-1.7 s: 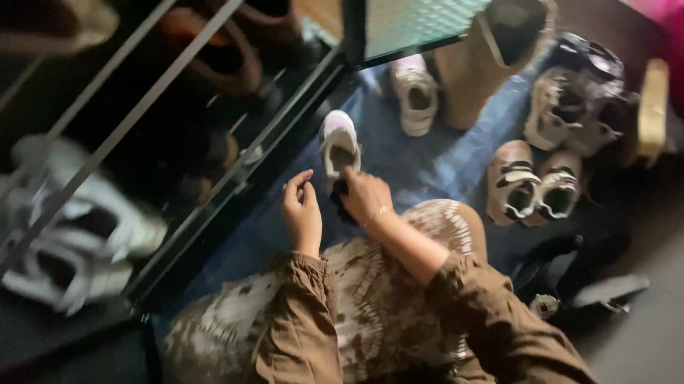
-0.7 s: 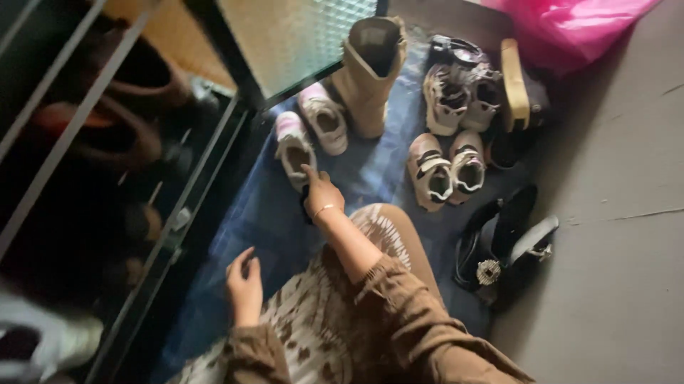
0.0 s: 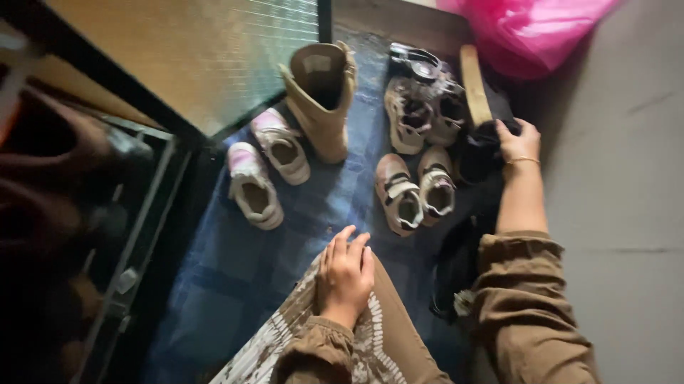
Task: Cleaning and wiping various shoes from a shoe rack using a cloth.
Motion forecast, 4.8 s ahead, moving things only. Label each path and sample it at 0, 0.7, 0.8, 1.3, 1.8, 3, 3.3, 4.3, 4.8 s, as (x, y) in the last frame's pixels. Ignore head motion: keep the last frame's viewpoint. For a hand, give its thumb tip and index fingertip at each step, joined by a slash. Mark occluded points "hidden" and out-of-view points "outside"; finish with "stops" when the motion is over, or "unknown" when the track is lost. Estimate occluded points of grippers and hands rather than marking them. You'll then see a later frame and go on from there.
black sneaker with tan sole: (486, 98) (469, 149) (435, 179) (195, 352) outside (228, 298) (240, 292) (202, 325) (202, 333)
black cloth: (492, 139) (475, 129) (437, 150) (224, 285) (181, 339) (281, 219) (279, 227) (249, 233) (216, 274)
left hand: (368, 250)/(365, 232) (339, 252)/(339, 236) (333, 254)/(330, 234) (255, 316)/(176, 276) (194, 330)/(165, 307) (221, 315)/(226, 306) (235, 307)/(231, 299) (220, 309)/(237, 306) (240, 301)/(259, 329)
right hand: (497, 124)/(520, 119) (484, 111)/(479, 90) (431, 136)/(418, 118) (220, 273)/(205, 263) (176, 330)/(161, 321) (275, 199)/(280, 192) (270, 208)/(273, 199) (249, 230)/(242, 224) (226, 273)/(206, 266)

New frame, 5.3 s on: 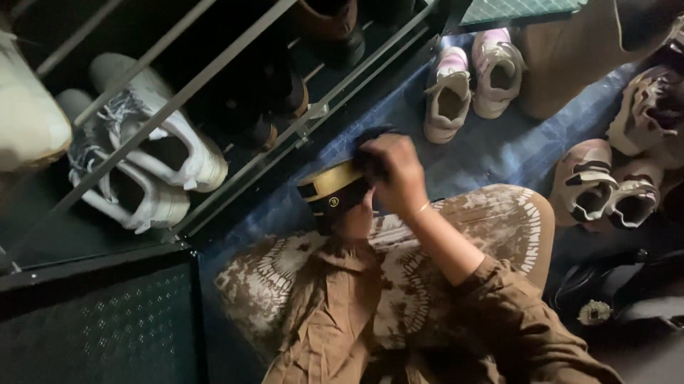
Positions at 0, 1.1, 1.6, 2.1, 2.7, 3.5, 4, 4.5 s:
black sneaker with tan sole: (344, 187) (360, 188) (365, 180) (357, 178) (355, 173) (362, 171) (375, 170) (365, 173)
black cloth: (372, 153) (407, 167) (416, 159) (422, 151) (426, 141) (400, 141) (416, 142) (447, 151)
left hand: (364, 205)/(368, 186) (381, 191)/(373, 189) (378, 188)/(372, 208) (369, 183)/(365, 180) (353, 179)/(350, 207) (345, 175)/(351, 180) (341, 175)/(349, 169) (389, 189)/(366, 192)
right hand: (381, 160)/(378, 143) (415, 170)/(412, 152) (420, 162)/(417, 146) (428, 156)/(426, 138) (428, 143)/(431, 128) (408, 150)/(403, 125) (426, 150)/(420, 127) (461, 142)/(466, 137)

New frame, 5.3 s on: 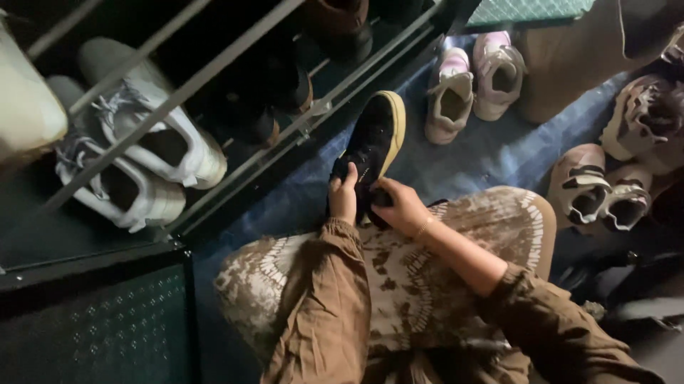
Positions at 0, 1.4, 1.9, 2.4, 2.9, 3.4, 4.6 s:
black sneaker with tan sole: (370, 147) (374, 129) (350, 116) (339, 107) (367, 92) (412, 136) (327, 152)
black cloth: (379, 203) (387, 198) (397, 183) (406, 196) (409, 188) (528, 170) (398, 171)
left hand: (353, 163)/(355, 172) (356, 156)/(358, 156) (351, 163)/(360, 148) (342, 158)/(340, 129) (370, 142)/(370, 117) (372, 146)/(391, 115) (287, 149)/(297, 130)
right hand: (379, 196)/(376, 179) (389, 194)/(390, 182) (402, 184)/(409, 171) (412, 180)/(415, 167) (418, 181)/(419, 169) (543, 179)/(557, 175) (405, 172)/(406, 155)

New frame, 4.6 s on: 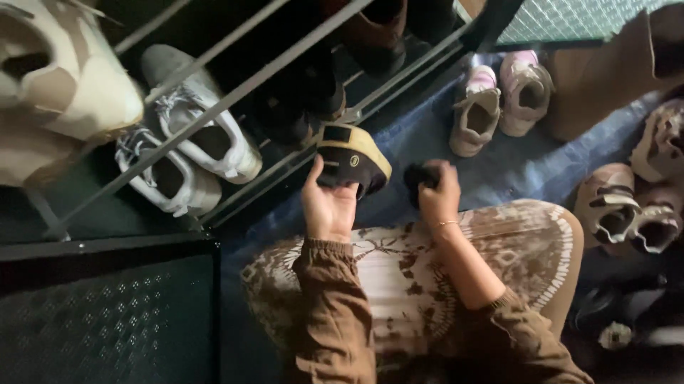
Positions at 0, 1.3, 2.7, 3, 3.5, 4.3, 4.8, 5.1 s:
black sneaker with tan sole: (353, 160) (330, 156) (350, 132) (362, 130) (359, 180) (345, 151) (348, 159) (346, 153)
black cloth: (421, 181) (376, 159) (378, 174) (384, 170) (436, 142) (366, 165) (374, 169) (368, 157)
left hand: (316, 155)/(326, 138) (289, 162)/(302, 142) (314, 126)/(324, 114) (320, 123)/(332, 113) (364, 175)/(360, 171) (341, 118)/(332, 118) (332, 120)/(326, 118) (334, 122)/(330, 123)
right hand: (427, 183)/(429, 166) (382, 158)/(387, 141) (381, 181)/(388, 165) (389, 169)/(399, 160) (453, 134)/(462, 127) (370, 160)/(373, 143) (378, 165)/(379, 147) (375, 154)/(378, 133)

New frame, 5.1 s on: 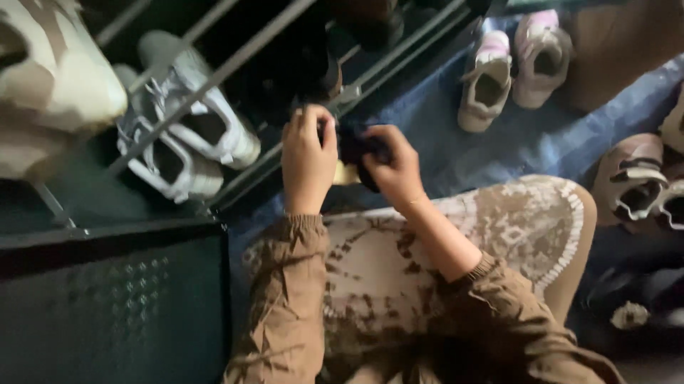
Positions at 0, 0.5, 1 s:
black cloth: (370, 156) (367, 170) (374, 165)
left hand: (331, 122)/(327, 123) (333, 124)/(327, 123) (344, 135)/(323, 132)
right hand: (377, 152)/(379, 131) (361, 174)/(357, 155) (384, 166)/(381, 150)

